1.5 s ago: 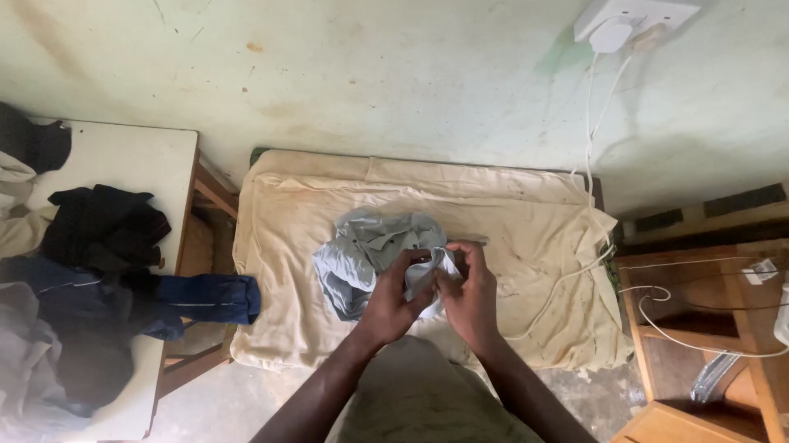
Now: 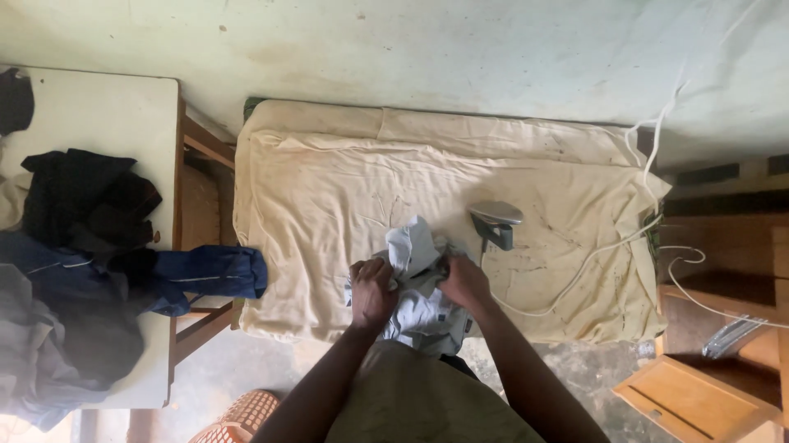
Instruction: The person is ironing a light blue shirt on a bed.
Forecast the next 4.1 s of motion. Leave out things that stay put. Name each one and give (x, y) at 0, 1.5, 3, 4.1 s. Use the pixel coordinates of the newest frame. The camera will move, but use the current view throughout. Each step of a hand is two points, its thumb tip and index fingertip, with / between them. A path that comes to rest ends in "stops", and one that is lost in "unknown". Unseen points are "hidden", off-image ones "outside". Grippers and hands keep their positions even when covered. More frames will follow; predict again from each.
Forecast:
light blue button-up shirt: (417, 289) (442, 326) (430, 353) (437, 372)
left hand: (396, 287)/(392, 267) (458, 305)/(456, 306) (451, 340)/(465, 326) (443, 310)/(450, 295)
right hand: (440, 282)/(443, 265) (485, 280)/(479, 281) (474, 306)/(461, 285) (459, 324)/(479, 300)

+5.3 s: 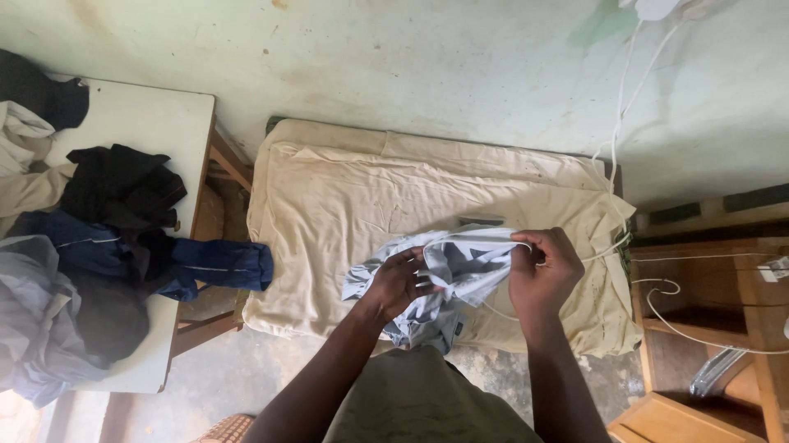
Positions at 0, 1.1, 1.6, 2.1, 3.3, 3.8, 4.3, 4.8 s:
light blue button-up shirt: (425, 277) (417, 285) (422, 279) (407, 292) (391, 284) (386, 272) (411, 273) (417, 272)
left hand: (420, 265)/(427, 253) (430, 251)/(439, 254) (422, 254)/(431, 251) (448, 257)/(441, 252) (441, 269)/(441, 263) (452, 271)/(443, 255) (444, 276)/(451, 250) (444, 288)/(444, 241)
right hand: (524, 245)/(517, 236) (466, 258)/(467, 249) (480, 241)/(469, 231) (461, 256)/(462, 254) (456, 281)/(458, 278) (462, 289)/(468, 282) (483, 262)/(494, 266) (493, 247)/(501, 247)

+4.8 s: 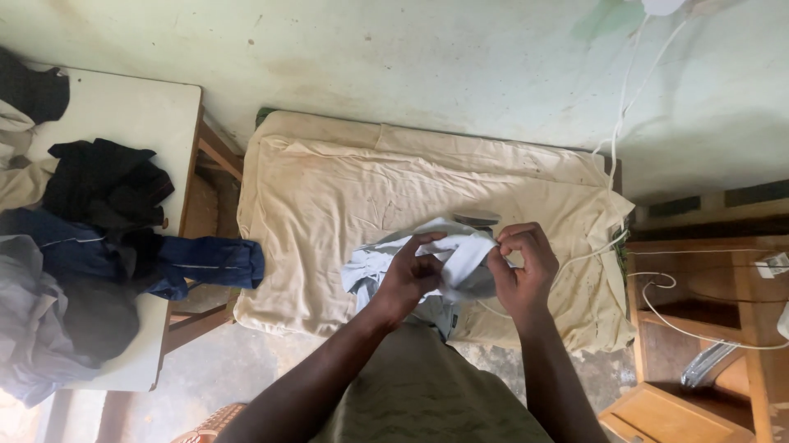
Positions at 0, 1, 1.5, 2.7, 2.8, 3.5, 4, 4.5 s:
light blue button-up shirt: (419, 271) (403, 273) (387, 277) (432, 275) (432, 277) (440, 257) (411, 260) (438, 263)
left hand: (446, 287)/(445, 239) (462, 256)/(468, 222) (441, 237)/(442, 228) (411, 228)/(409, 240) (407, 232)/(408, 241) (351, 216)/(361, 198) (328, 191)/(332, 197) (348, 228)/(342, 210)
right hand: (497, 247)/(505, 248) (475, 235)/(486, 232) (460, 238)/(464, 231) (476, 303)/(475, 254) (474, 308)/(469, 251) (531, 227)/(554, 236) (491, 273)/(501, 260) (539, 251)/(565, 254)

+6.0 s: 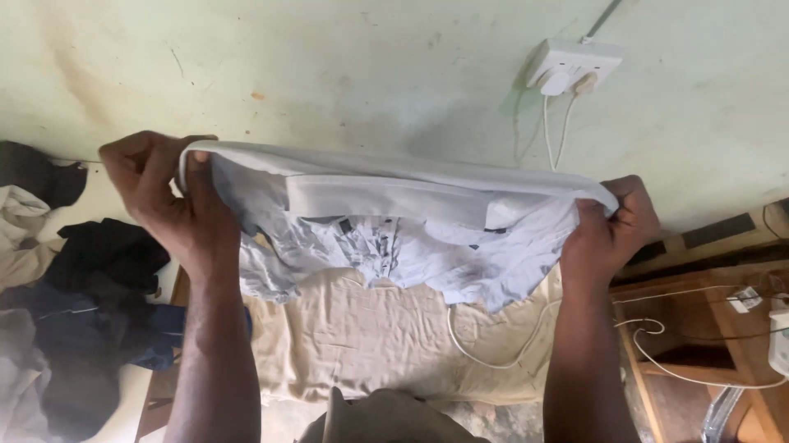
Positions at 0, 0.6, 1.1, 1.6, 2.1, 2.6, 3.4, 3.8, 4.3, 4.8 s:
light blue button-up shirt: (394, 234) (378, 284) (364, 289) (375, 270) (373, 274) (379, 277) (375, 285) (373, 279) (375, 271) (370, 272)
left hand: (207, 142)/(211, 148) (237, 178)/(238, 185) (322, 228)/(315, 213) (306, 320)/(296, 313) (322, 320)/(308, 310) (291, 309)/(293, 312) (283, 352)/(282, 360) (295, 325)/(274, 314) (321, 307)/(312, 294) (426, 333)/(422, 319)
right hand: (585, 190)/(591, 208) (529, 201)/(532, 192) (407, 255)/(412, 243) (414, 332)/(421, 331) (423, 333)/(448, 324) (464, 342)/(472, 349) (426, 354)/(436, 357) (435, 328)/(456, 331) (474, 320)/(497, 319) (417, 322)/(423, 321)

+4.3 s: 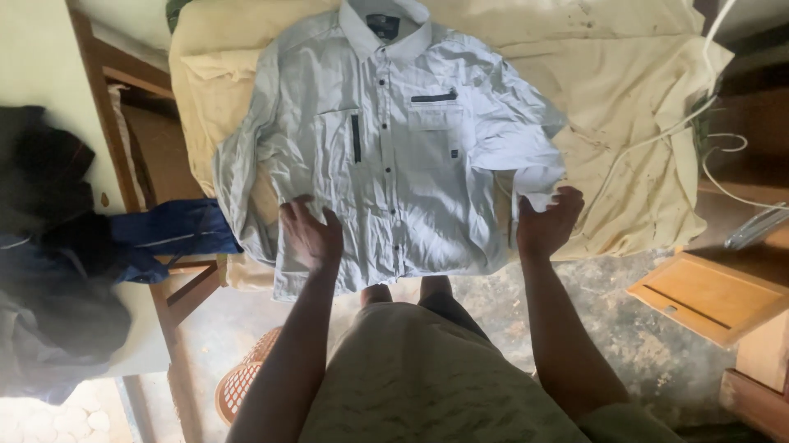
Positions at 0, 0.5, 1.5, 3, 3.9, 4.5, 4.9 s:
light blue button-up shirt: (386, 154) (380, 158) (360, 156) (356, 152) (421, 158) (374, 164) (370, 169)
grey electric iron with white cord: hidden hidden (428, 152) (496, 176) (439, 230) (480, 194) (486, 175)
left hand: (326, 211)/(309, 198) (460, 219)/(453, 202) (328, 172)/(306, 175) (440, 151)/(423, 143) (597, 111)/(573, 87) (450, 280)/(450, 275) (486, 270)/(475, 275)
right hand: (520, 195)/(551, 191) (458, 222)/(466, 218) (441, 172)/(430, 154) (514, 184)/(518, 182) (473, 246)/(479, 227) (502, 203)/(500, 202) (503, 190)/(500, 186)

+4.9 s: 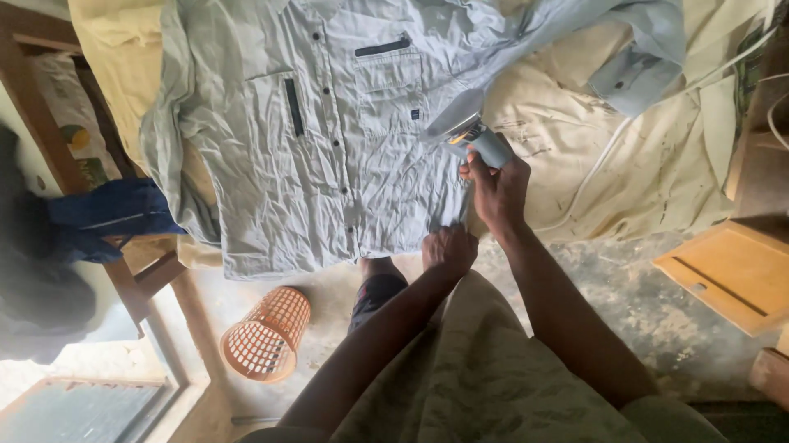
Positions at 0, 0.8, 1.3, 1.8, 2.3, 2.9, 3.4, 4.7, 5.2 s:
light blue button-up shirt: (333, 129) (334, 128) (342, 110) (324, 118) (331, 104) (331, 100) (324, 111) (311, 116) (302, 119)
grey electric iron with white cord: (465, 128) (455, 159) (410, 164) (380, 172) stops
left hand: (472, 236)/(461, 241) (392, 218)/(399, 225) outside outside outside (491, 6)/outside outside outside outside
right hand: (472, 155)/(471, 148) (456, 183)/(457, 173) (423, 197)/(429, 178) (491, 133)/(484, 123) (504, 49)/(510, 52) (516, 51)/(522, 74) (520, 71)/(544, 91) outside outside

